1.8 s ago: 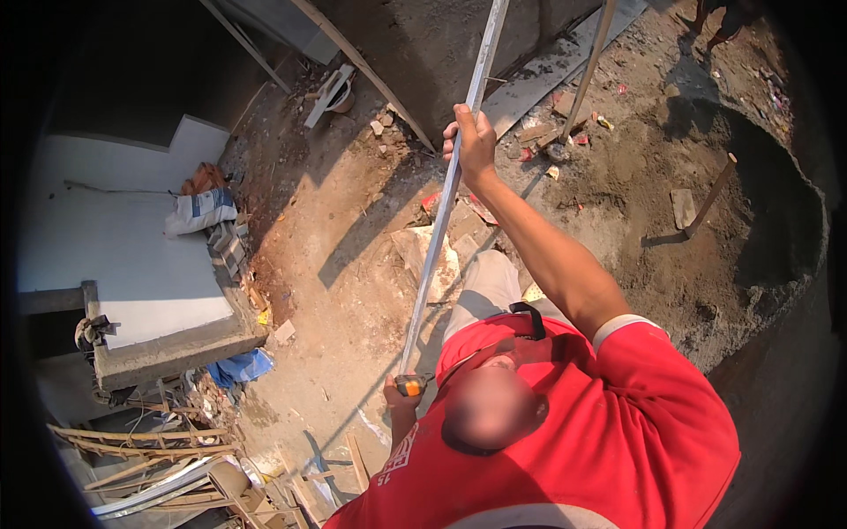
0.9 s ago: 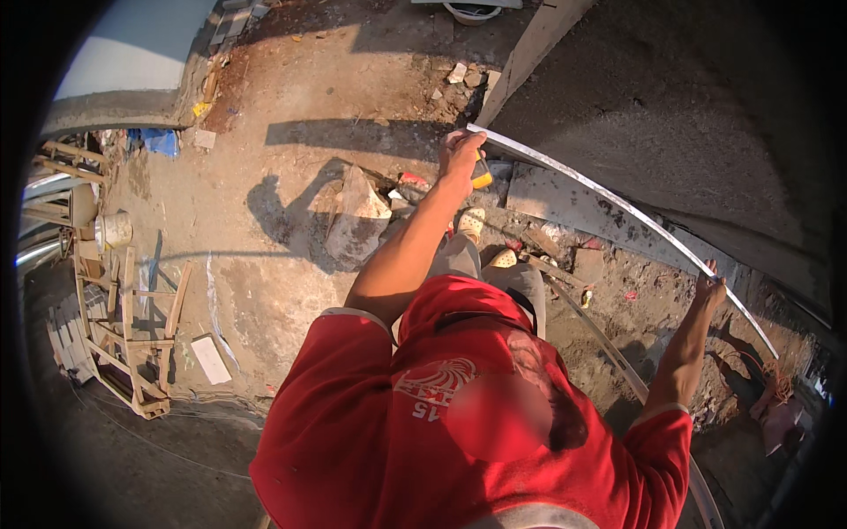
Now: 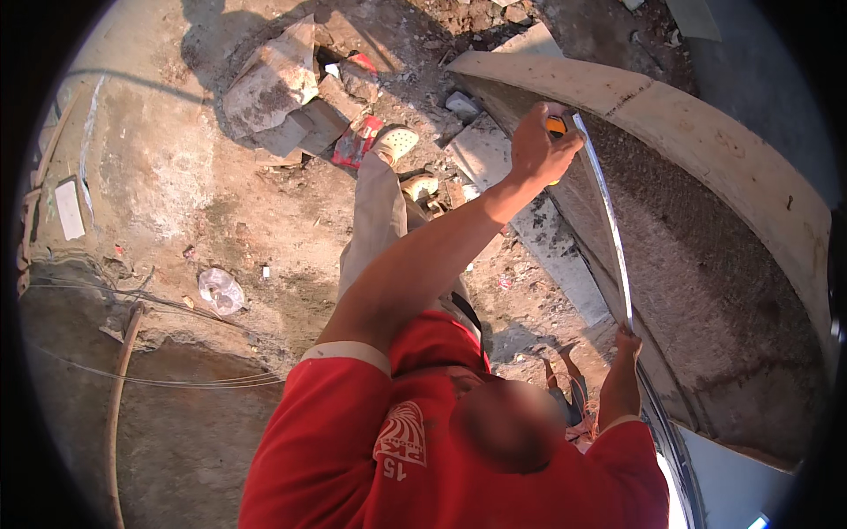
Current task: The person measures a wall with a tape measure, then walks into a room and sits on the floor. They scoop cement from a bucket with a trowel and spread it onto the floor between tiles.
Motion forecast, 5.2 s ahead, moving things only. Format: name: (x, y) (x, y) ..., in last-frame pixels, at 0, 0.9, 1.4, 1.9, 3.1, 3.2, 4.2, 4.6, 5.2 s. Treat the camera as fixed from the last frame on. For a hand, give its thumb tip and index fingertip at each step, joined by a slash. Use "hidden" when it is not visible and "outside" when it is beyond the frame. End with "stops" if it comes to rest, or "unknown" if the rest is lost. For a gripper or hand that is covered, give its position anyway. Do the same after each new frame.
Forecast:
long metal straightedge: (621, 264) (630, 269) (617, 269) (622, 262) (622, 247) (621, 245) (622, 246) (620, 248) (605, 345)
yellow and black tape measure: (556, 130) (560, 126) (510, 118) (503, 85) (486, 47) (486, 47) (491, 52) (492, 58) (420, 141)
left hand: (576, 136)/(561, 120) (588, 129)/(566, 113) (539, 80)/(532, 87) (547, 61)/(539, 63) (525, 28)/(522, 33) (525, 28)/(520, 32) (532, 34)/(525, 37) (534, 36)/(526, 42) (471, 139)/(456, 140)
right hand: (626, 323)/(636, 323) (628, 305)/(636, 311) (620, 285)/(622, 287) (625, 268)/(622, 276) (625, 259)/(624, 264) (624, 258)/(623, 262) (626, 259)/(625, 260) (623, 261)/(623, 264) (607, 360)/(606, 369)

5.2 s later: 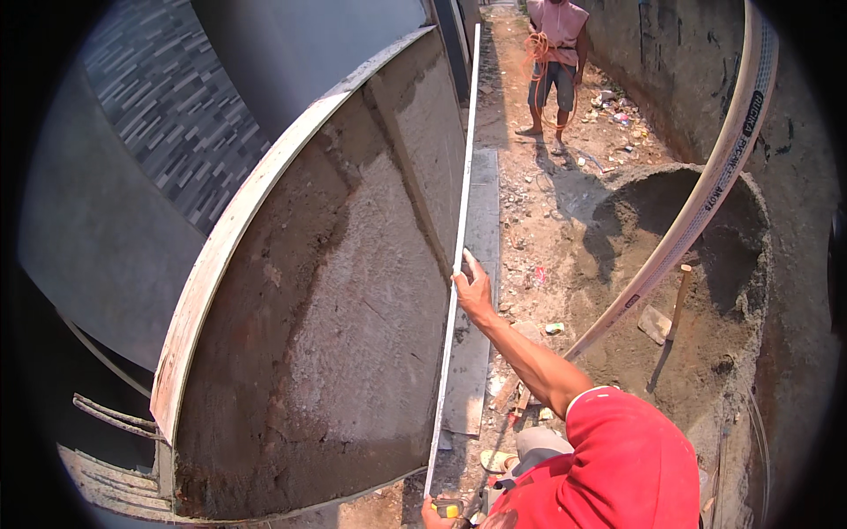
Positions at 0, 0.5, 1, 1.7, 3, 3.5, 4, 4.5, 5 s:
long metal straightedge: (457, 271) (423, 270) (427, 504) outside outside outside outside outside hidden
yellow and black tape measure: (449, 510) (446, 528) outside hidden outside outside outside outside outside
left hand: (429, 493)/(439, 489) (426, 520)/(435, 507) outside unknown
right hand: (458, 271)/(466, 249) (463, 354)/(462, 309) (533, 482)/(514, 471) outside (328, 285)/(298, 239) (388, 329)/(372, 305) (418, 137)/(424, 112) (472, 320)/(468, 313) outside

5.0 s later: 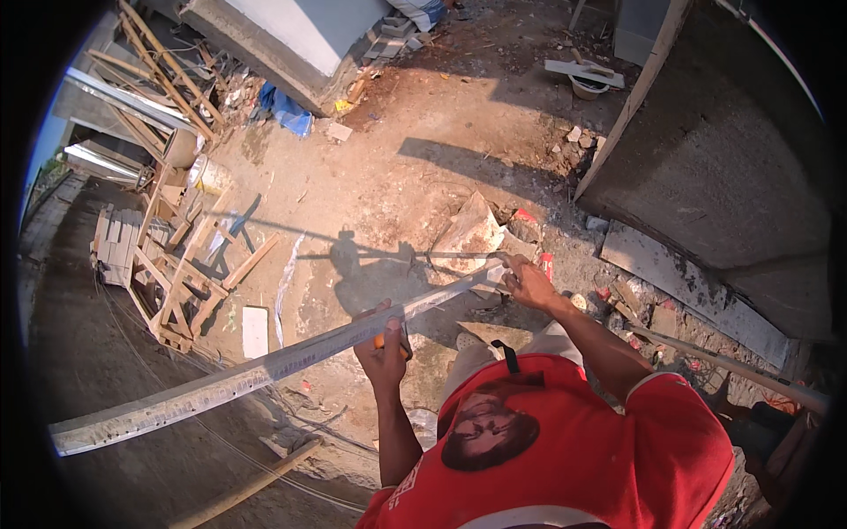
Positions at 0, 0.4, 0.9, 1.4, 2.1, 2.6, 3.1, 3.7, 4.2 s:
long metal straightedge: (357, 333) (267, 327) (224, 197) (262, 45) outside outside hidden hidden hidden
yellow and black tape measure: (389, 344) (310, 331) (270, 236) (259, 198) (251, 167) (246, 170) (240, 173) (208, 123) (205, 89)
left hand: (393, 320)/(387, 307) (314, 314)/(312, 305) (276, 230)/(273, 226) (285, 251)/(288, 257) (256, 153)/(258, 153) (271, 176)/(278, 178) (241, 167)/(242, 168) (206, 120)/(209, 120) (206, 88)/(210, 89)
right hand: (505, 280)/(502, 256) (307, 316)/(287, 288) (237, 208)/(234, 190) (265, 68)/(273, 57) outside outside (337, 56)/(353, 50) (247, 101)/(254, 109) (199, 89)/(207, 86)

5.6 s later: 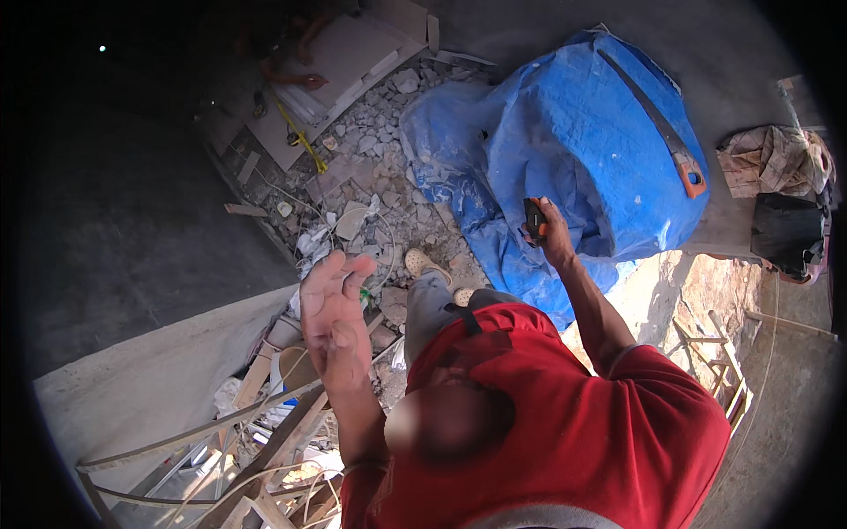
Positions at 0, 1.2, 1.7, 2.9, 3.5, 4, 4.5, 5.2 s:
yellow and black tape measure: (535, 220) (668, 131) (591, 54) hidden hidden hidden hidden hidden
left hand: (336, 337)/(334, 263) (277, 252)/(284, 255) (207, 295)/(220, 303) (133, 207)/(159, 205) (189, 158)/(194, 155) (170, 108)/(176, 111) (178, 79)/(183, 82) (179, 61)/(181, 64)
right hand: (546, 201)/(534, 202) (649, 127)/(672, 133) (569, 53)/(585, 43) (235, 77)/(240, 75) (232, 74)/(236, 74) (233, 48)/(236, 48) (241, 47)/(243, 48) (219, 2)/(221, 3)

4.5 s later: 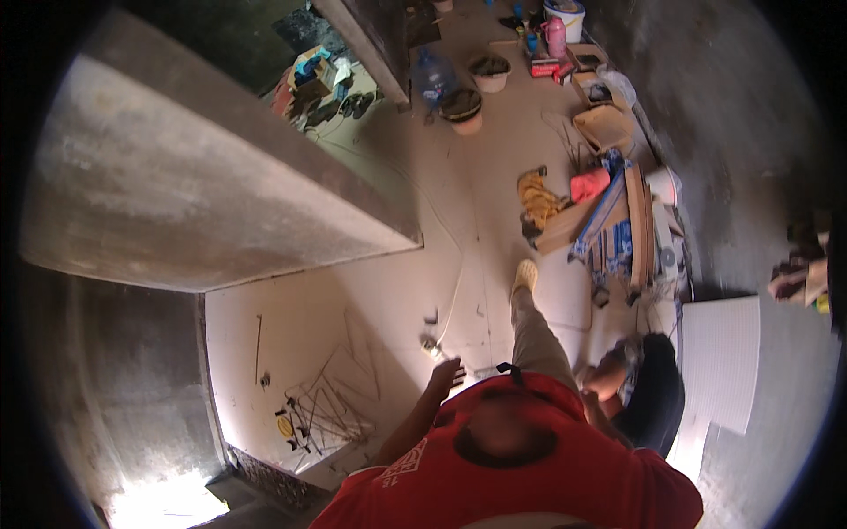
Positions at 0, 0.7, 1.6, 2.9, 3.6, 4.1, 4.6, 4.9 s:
left hand: (454, 359)/(458, 359) (452, 211)/(452, 217) (463, 56)/(464, 62) (415, 2)/(416, 8) outside/(446, 2) (431, 4)/(431, 9) (438, 8)/(434, 13) outside
right hand: (576, 387)/(576, 388) (590, 153)/(591, 156) (581, 69)/(581, 73) outside outside outside (450, 0)/outside outside

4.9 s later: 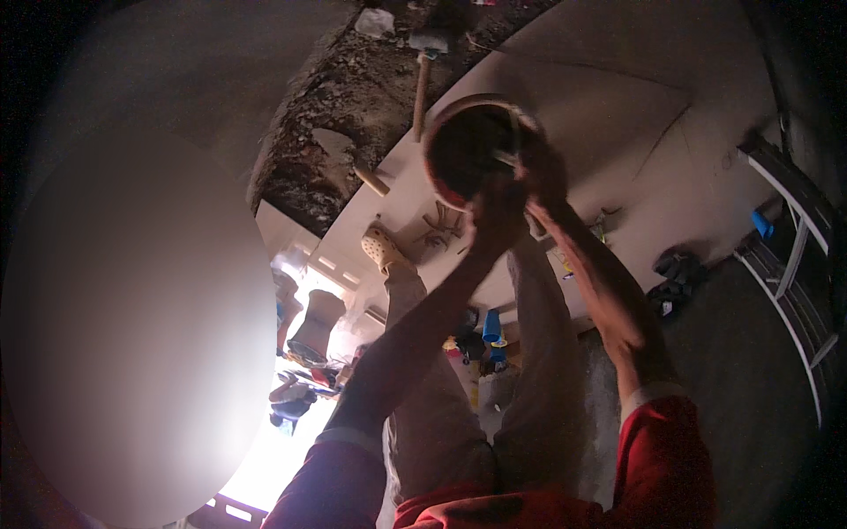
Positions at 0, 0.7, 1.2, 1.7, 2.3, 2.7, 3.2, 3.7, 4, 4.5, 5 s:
pinkish bucket with hand tools: (482, 151) (594, 111) (588, 106) stops
bucket full of cement: (313, 341) (313, 341) (313, 341) (313, 341) (313, 341) (313, 341) (306, 352) (294, 361) (304, 329) (329, 270) (341, 268)
left hand: (522, 201)/(522, 181) (625, 136)/(606, 111) (429, 321)/(417, 301) (390, 380)/(397, 367) (341, 382)/(351, 376) (332, 361)/(337, 360) (310, 372)/(314, 373) (288, 380)/(292, 369) (300, 358)/(292, 348) (316, 305)/(317, 293) (325, 303)/(332, 295)
right hand: (518, 156)/(523, 150) (636, 157)/(642, 141) (574, 356)/(582, 342) (406, 362)/(427, 342) (361, 318)/(381, 296) (351, 378)/(361, 369) (346, 393)/(353, 385) (360, 399)/(366, 392) (368, 392)/(369, 384) (387, 394)/(389, 384) (383, 392)/(394, 378)

